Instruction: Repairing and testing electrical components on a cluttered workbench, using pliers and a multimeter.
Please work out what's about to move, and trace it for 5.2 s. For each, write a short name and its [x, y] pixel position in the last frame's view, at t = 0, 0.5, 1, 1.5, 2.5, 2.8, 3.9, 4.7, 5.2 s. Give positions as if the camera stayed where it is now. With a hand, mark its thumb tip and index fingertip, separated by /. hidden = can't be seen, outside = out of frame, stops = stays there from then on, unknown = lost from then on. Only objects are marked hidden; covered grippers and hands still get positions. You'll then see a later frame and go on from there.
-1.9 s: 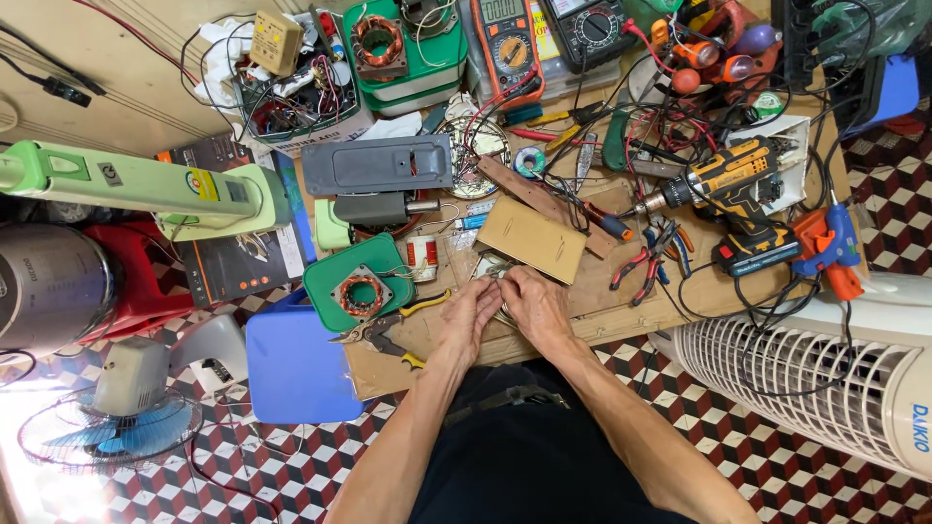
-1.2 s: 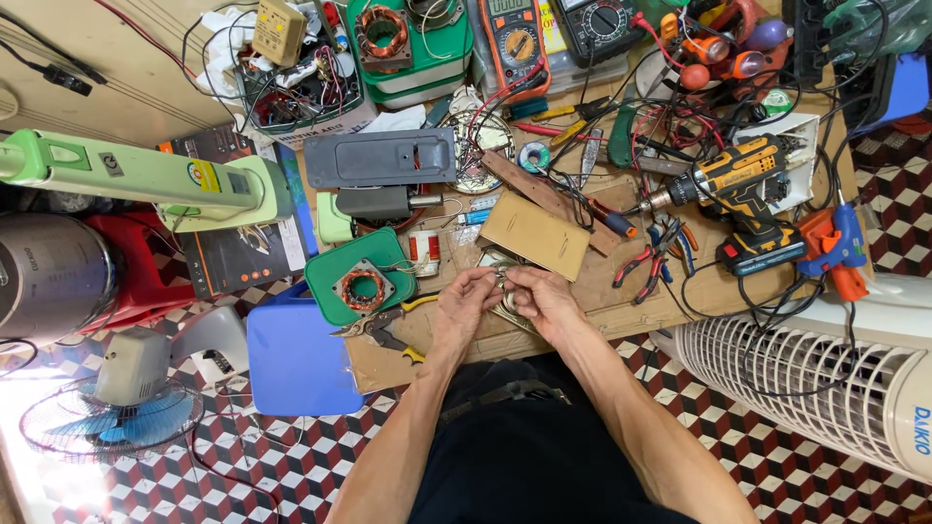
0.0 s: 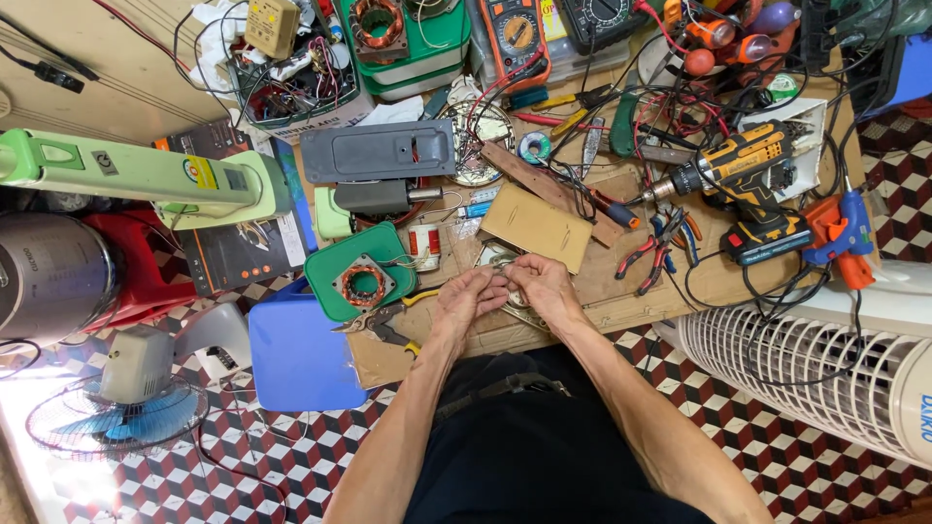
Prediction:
left hand: [488, 272]/[498, 272] [490, 271]/[492, 271] [491, 268]/[497, 268] [493, 276]/[498, 271] [500, 272]/[495, 267] [488, 261]/[483, 256] [501, 269]/[498, 265] [492, 264]/[496, 261] [490, 260]/[494, 257]
right hand: [507, 269]/[508, 272] [505, 270]/[506, 275] [506, 274]/[503, 274] [512, 272]/[508, 276] [510, 272]/[518, 283] [508, 269]/[514, 279] [516, 266]/[512, 270] [515, 259]/[511, 264] [518, 252]/[514, 264]

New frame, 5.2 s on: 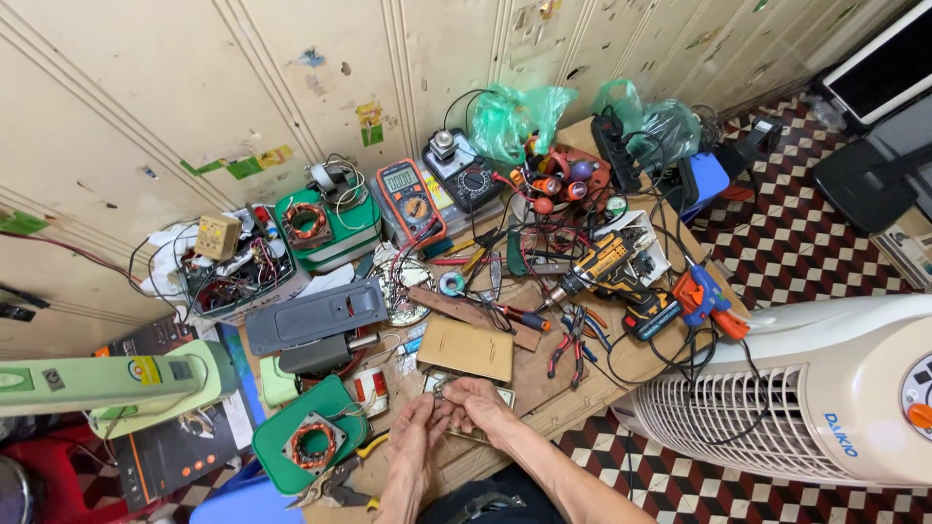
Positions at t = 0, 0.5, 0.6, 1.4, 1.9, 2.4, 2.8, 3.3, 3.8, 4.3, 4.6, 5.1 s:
small round metal motor: [443, 144] [443, 144] [443, 144] [443, 144] [443, 144] [443, 144] [443, 144] [443, 144] [438, 150] [441, 166] [610, 114] [571, 158]
left hand: [426, 402]/[430, 399] [421, 411]/[420, 406] [419, 412]/[417, 405] [435, 415]/[436, 416] [441, 422]/[446, 422] [429, 402]/[429, 396] [426, 394]/[424, 388] [442, 312]/[442, 309] [460, 221]/[437, 206] [454, 243]/[437, 233] [474, 216]/[469, 214] [457, 227]/[439, 226]
right hand: [448, 388]/[447, 400] [451, 400]/[445, 401] [455, 399]/[451, 400] [442, 404]/[442, 408] [446, 409]/[447, 411] [464, 408]/[462, 407] [497, 401]/[494, 398] [507, 295]/[501, 271] [438, 159]/[448, 130] [437, 170]/[442, 138] [598, 109]/[618, 92] [574, 157]/[577, 141]

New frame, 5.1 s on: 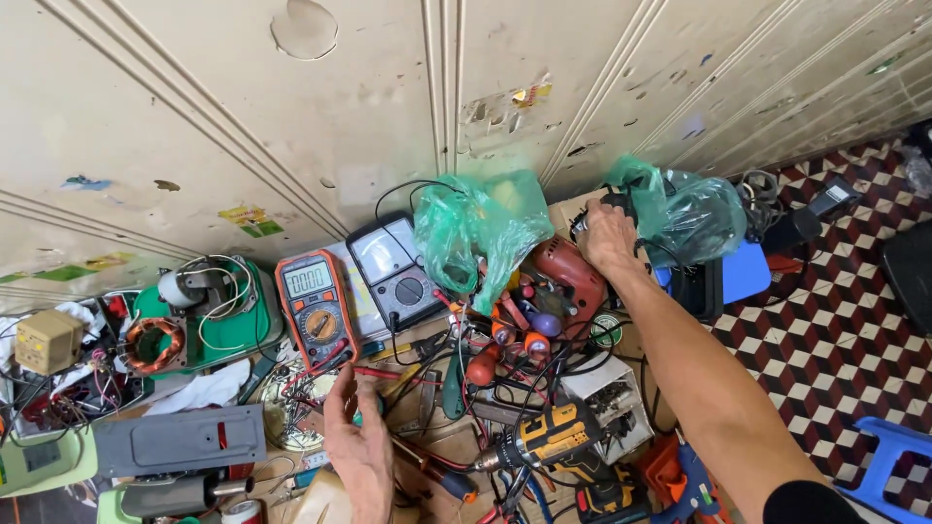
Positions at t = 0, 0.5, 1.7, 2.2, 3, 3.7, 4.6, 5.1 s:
orange digital multimeter: [316, 310] [316, 310] [316, 310] [316, 310] [323, 304] [266, 374] [161, 455] [160, 468]
black analog multimeter: [395, 271] [395, 271] [395, 271] [395, 271] [392, 266] [292, 300] [372, 276] [379, 274]
small round metal motor: [581, 226] [567, 219] [537, 252] stops
left hand: [365, 384]/[347, 366] [393, 411]/[376, 392] outside/[313, 513] outside [347, 352]/[284, 327] [290, 443]/[173, 412] [201, 474]/[100, 480] [342, 353]/[345, 345]
right hand: [581, 233]/[591, 210] [567, 220]/[569, 210] [307, 442]/[302, 434] [294, 421]/[291, 414] [392, 308]/[428, 268] [318, 381]/[340, 334] [414, 318]/[436, 305] [423, 296]/[431, 308]

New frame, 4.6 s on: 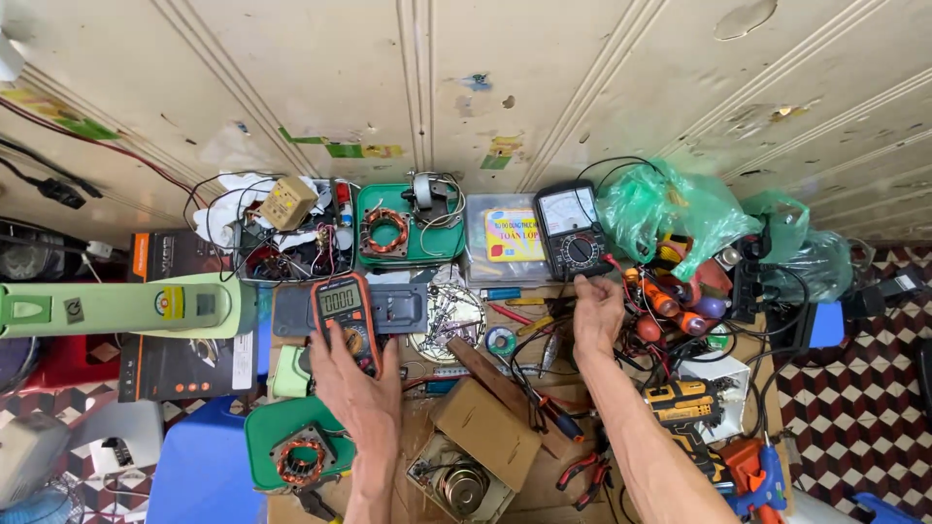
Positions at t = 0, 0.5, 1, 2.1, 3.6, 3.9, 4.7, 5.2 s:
black analog multimeter: [574, 231] [571, 232] [545, 326] [569, 302] stops
clear plastic box with yellow label: [508, 237] [508, 237] [508, 237] [530, 229] [578, 373] [572, 348] [550, 284] [535, 274]
left hand: [397, 346]/[334, 322] [477, 292]/[472, 288] [472, 302]/[484, 300] [468, 291]/[460, 289] [474, 270]/[478, 279] [475, 253]/[479, 266] [483, 254]/[486, 267] [483, 260]/[485, 269]
right hand: [577, 279]/[596, 275] [573, 265]/[572, 278] [563, 358]/[567, 349] [546, 263]/[546, 272] [623, 413]/[618, 407] [599, 398]/[594, 393] [547, 323]/[549, 321] [545, 277]/[540, 275]

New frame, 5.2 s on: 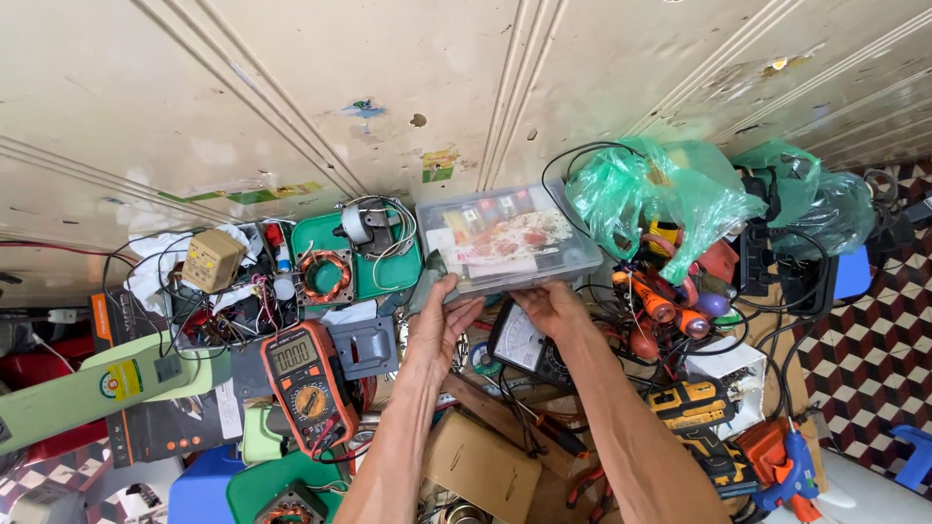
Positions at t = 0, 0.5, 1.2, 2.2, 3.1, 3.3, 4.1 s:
small white plastic case: hidden hidden hidden hidden [551, 301] [555, 266] [571, 244]
left hand: [451, 278]/[459, 281] [447, 289]/[453, 294] [454, 293]/[462, 296] [472, 248]/[487, 254] [485, 293]/[488, 305] [480, 291]/[481, 306] [475, 290]/[478, 302]
right hand: [531, 272]/[527, 268] [539, 287]/[530, 284] [519, 275]/[517, 288] [543, 240]/[554, 232] [549, 317]/[574, 284] [559, 277]/[553, 267] [584, 255]/[579, 234]

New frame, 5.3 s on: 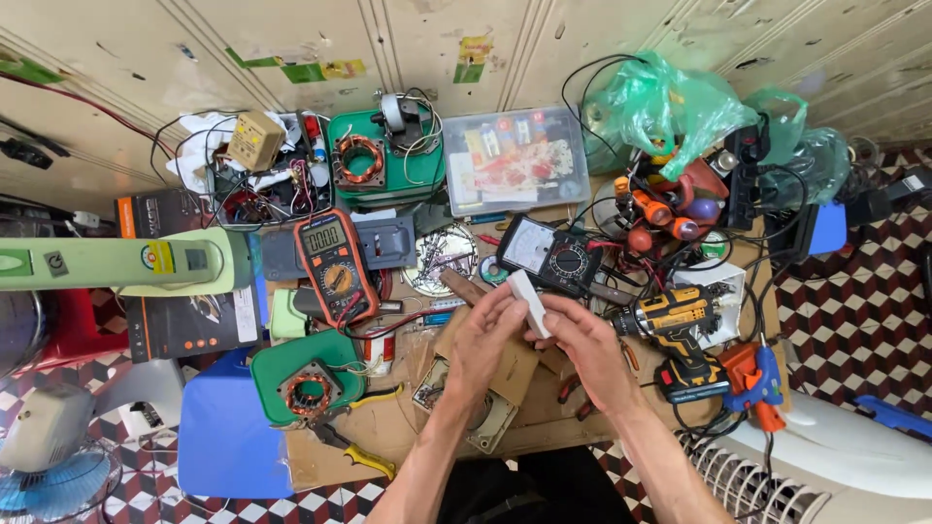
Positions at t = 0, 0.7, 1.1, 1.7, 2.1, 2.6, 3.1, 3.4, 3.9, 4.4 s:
small white plastic case: [529, 303] [505, 359] [553, 381] [580, 411] [577, 395] [581, 399] [591, 407] [583, 407] [575, 409] [574, 407]
left hand: [517, 309]/[514, 286] [500, 365]/[501, 338] [535, 396]/[546, 372] [563, 421]/[541, 378] [575, 407]/[562, 367] [578, 405]/[573, 376] [570, 417]/[572, 373] [555, 426]/[562, 383] [546, 424]/[551, 387] [555, 422]/[558, 387]
right hand: [549, 321]/[532, 305] [539, 380]/[529, 358] [588, 394]/[566, 378] [605, 440]/[595, 408] [611, 426]/[609, 404] [612, 417]/[617, 403] [624, 436]/[623, 409] [622, 413]/[610, 389] [609, 405]/[598, 380] [582, 426]/[581, 413]

